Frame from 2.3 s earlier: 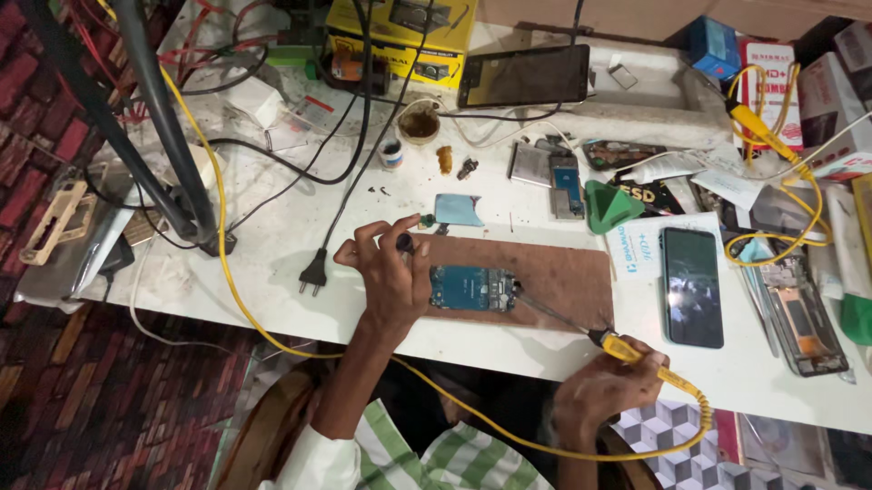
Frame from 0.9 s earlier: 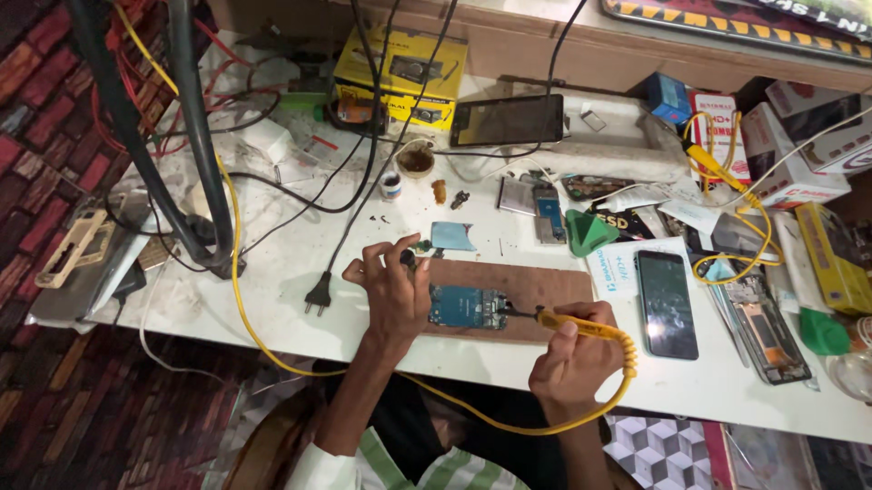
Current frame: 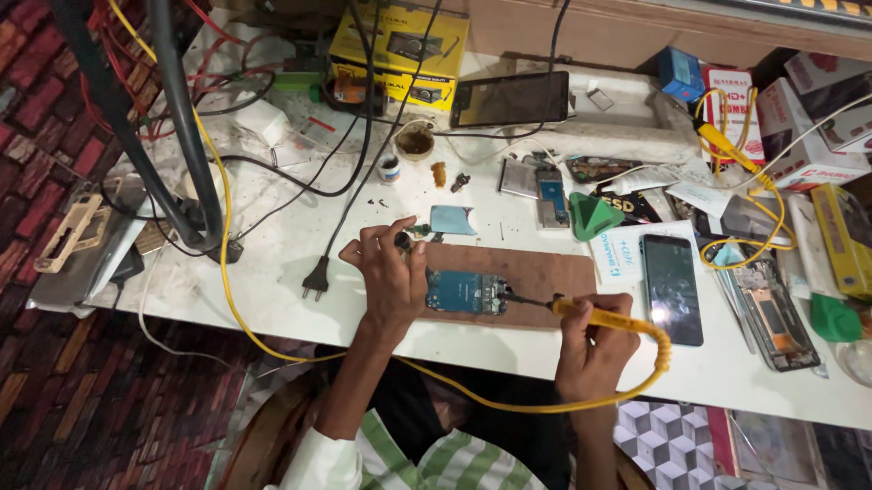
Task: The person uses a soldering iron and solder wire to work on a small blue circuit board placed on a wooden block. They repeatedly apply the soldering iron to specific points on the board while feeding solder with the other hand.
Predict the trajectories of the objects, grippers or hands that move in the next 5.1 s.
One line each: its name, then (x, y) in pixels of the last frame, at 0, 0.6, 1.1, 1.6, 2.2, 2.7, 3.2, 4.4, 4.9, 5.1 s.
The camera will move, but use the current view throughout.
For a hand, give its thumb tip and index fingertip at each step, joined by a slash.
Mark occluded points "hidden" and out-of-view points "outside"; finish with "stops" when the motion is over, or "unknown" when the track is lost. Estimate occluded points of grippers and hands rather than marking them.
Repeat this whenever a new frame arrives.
yellow soldering iron: (567, 308) (555, 346) (559, 311) (579, 306) (610, 352) (601, 344) (587, 347) (599, 344) stops
right hand: (581, 302)/(581, 307) (569, 347)/(570, 347) (572, 303)/(574, 318) (609, 296)/(595, 305) (656, 365)/(627, 359) (645, 354)/(617, 351) (629, 350)/(607, 353) (646, 344)/(619, 351) (642, 350)/(616, 354) (648, 352)/(618, 353)

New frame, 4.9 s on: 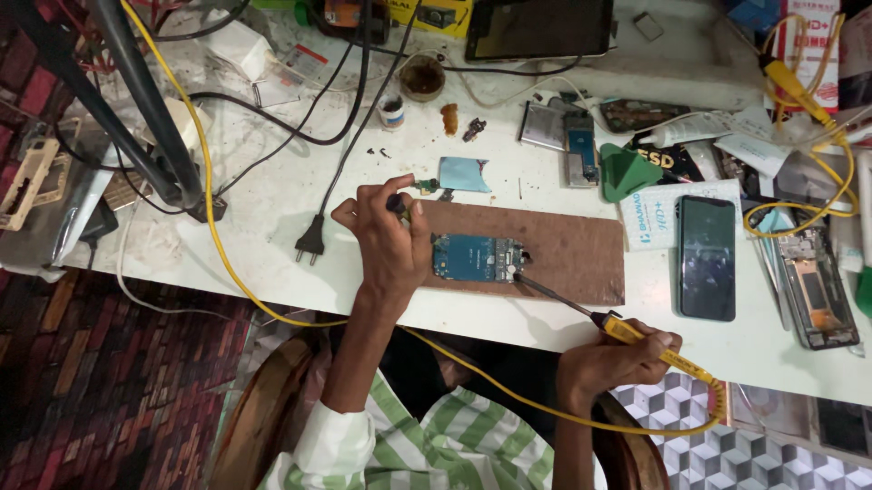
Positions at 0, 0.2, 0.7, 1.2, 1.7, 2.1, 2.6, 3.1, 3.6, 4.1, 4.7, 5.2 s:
yellow soldering iron: (619, 328) (625, 329) (620, 327) (623, 331) (622, 332) (617, 325) (618, 327) (610, 331) (592, 333) (666, 334) (560, 118) (530, 124)
right hand: (672, 340)/(639, 337) (677, 341)/(641, 336) (673, 334)/(642, 333) (675, 340)/(642, 337) (670, 341)/(648, 342) (666, 334)/(638, 333) (669, 335)/(638, 332) (656, 344)/(633, 342) (622, 350)/(617, 338) (718, 359)/(698, 348) (579, 125)/(580, 112) (543, 129)/(542, 115)

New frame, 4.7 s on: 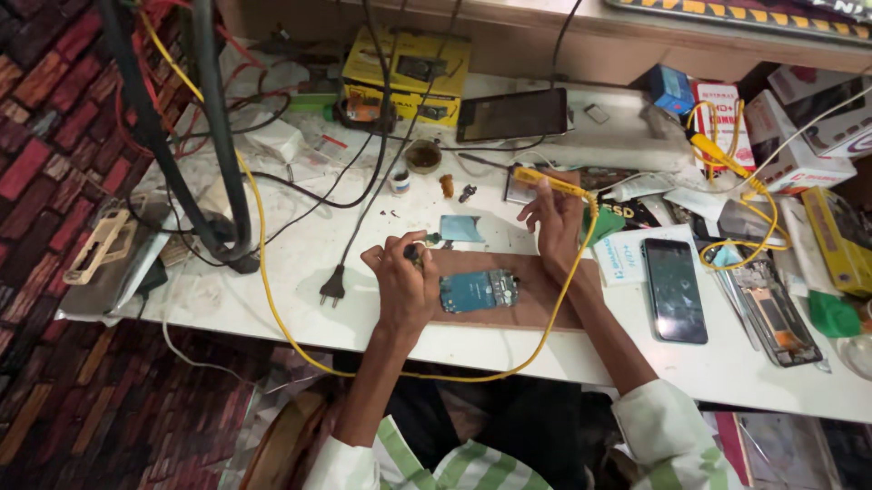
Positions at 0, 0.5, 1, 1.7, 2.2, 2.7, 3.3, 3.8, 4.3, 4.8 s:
yellow soldering iron: (529, 177) (506, 183) (517, 178) (513, 184) (509, 181) (520, 182) (516, 188) (596, 228) (624, 341) (610, 339)
right hand: (544, 181)/(543, 172) (517, 186)/(515, 177) (531, 179)/(529, 176) (526, 179)/(523, 181) (524, 178)/(518, 177) (540, 178)/(535, 185) (537, 179)/(536, 188) (620, 233)/(594, 244) (667, 346)/(643, 343) (649, 347)/(635, 350)

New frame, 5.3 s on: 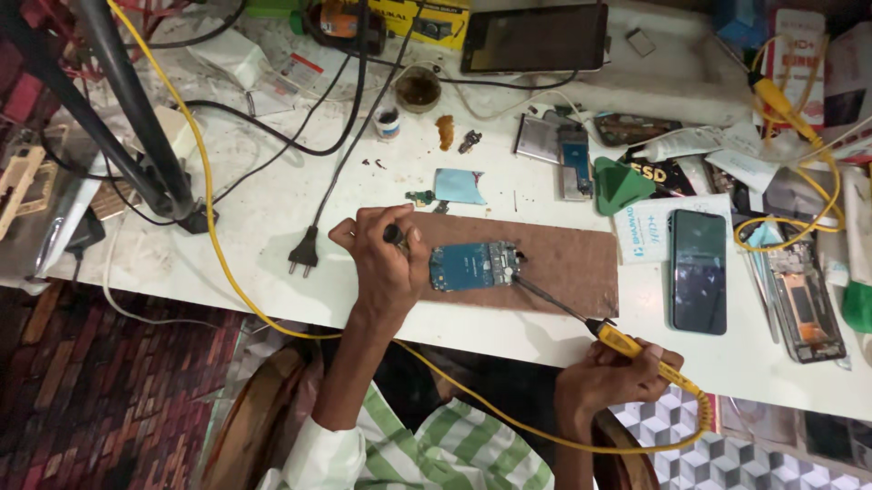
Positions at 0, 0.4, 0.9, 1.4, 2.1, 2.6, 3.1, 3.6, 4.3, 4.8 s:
yellow soldering iron: (613, 336) (610, 337) (614, 342) (609, 344) (585, 355) (603, 311) (615, 345) (606, 345) (604, 326) (584, 314)
small blue circuit board: (473, 265) (473, 265) (473, 265) (473, 265) (473, 265) (473, 265) (473, 265) (473, 265) (473, 265) (465, 249)
right hand: (658, 346)/(643, 351) (655, 348)/(640, 355) (661, 359)/(645, 363) (655, 358)/(640, 361) (630, 372)/(616, 381) (631, 311)/(630, 318) (659, 361)/(651, 360) (649, 358)/(646, 354) (643, 336)/(638, 345) (621, 327)/(619, 327)

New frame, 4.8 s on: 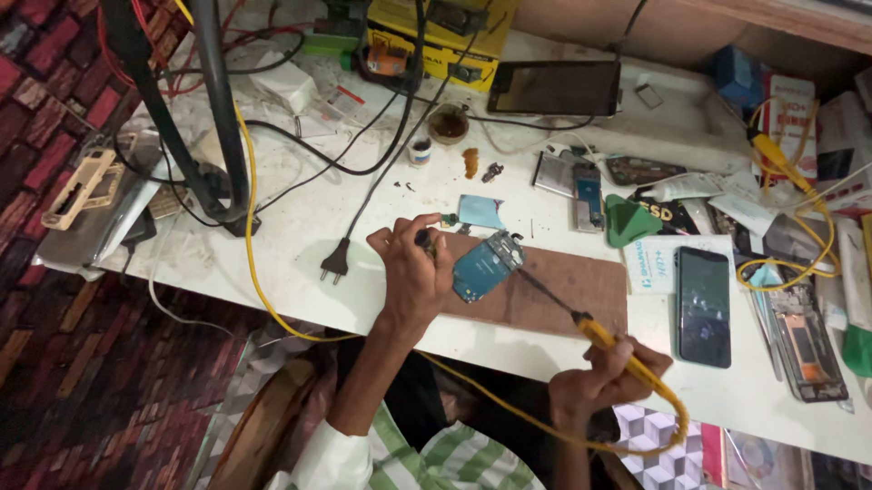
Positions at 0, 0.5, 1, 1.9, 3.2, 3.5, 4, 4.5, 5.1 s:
yellow soldering iron: (594, 331) (648, 358) (653, 362) (648, 352) (650, 349) (650, 350) (655, 308) (635, 287) (608, 244)
small blue circuit board: (485, 265) (486, 265) (509, 273) (506, 286) (511, 289) (512, 289) (506, 280) (499, 278) (495, 281)
small black-capped screwdriver: (426, 244) (438, 199) (494, 219) (425, 256) (485, 296) (488, 292) (451, 264) (440, 269) (442, 281)
left hand: (444, 239)/(435, 215) (459, 211)/(452, 195) (505, 222)/(504, 217) (442, 255)/(438, 249) (504, 310)/(500, 303) (511, 299)/(504, 295) (467, 268)/(470, 261) (452, 274)/(451, 265) (472, 288)/(450, 266)
right hand: (629, 342)/(626, 344) (697, 384)/(683, 380) (702, 389)/(679, 381) (698, 376)/(669, 373) (698, 374)/(672, 369) (700, 376)/(672, 367) (714, 321)/(678, 320) (698, 280)/(665, 293) (646, 217)/(632, 232)

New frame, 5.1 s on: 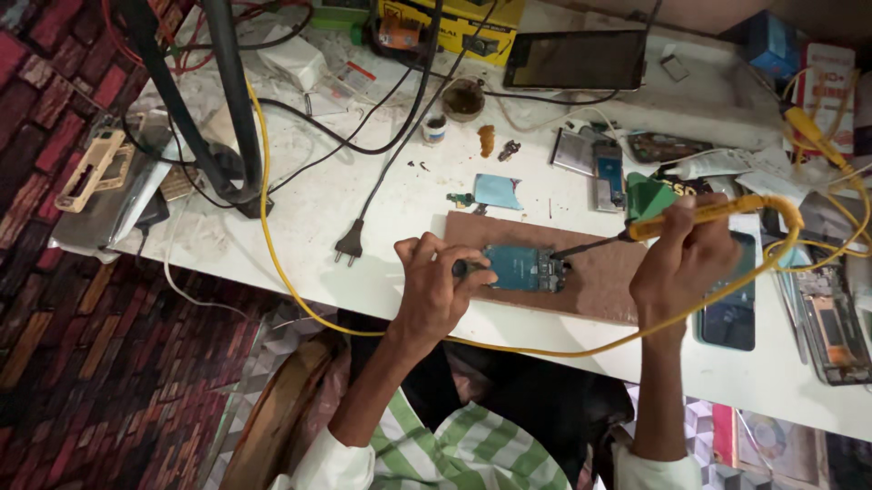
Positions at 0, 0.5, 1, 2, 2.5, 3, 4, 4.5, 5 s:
yellow soldering iron: (643, 230) (645, 228) (647, 234) (658, 180) (566, 156) (558, 160) (565, 152) stops
left hand: (498, 275)/(476, 253) (496, 272)/(473, 251) (494, 270)/(476, 250) (497, 272)/(475, 254) (494, 268)/(474, 253) (494, 267)/(472, 251) (492, 264)/(471, 250) stops
right hand: (687, 201)/(670, 217) (673, 193)/(674, 223) (675, 204)/(687, 214) (692, 187)/(688, 183) (579, 168)/(576, 151) (573, 168)/(566, 155) (580, 157)/(575, 146) (587, 159)/(580, 151) (587, 160)/(578, 155)

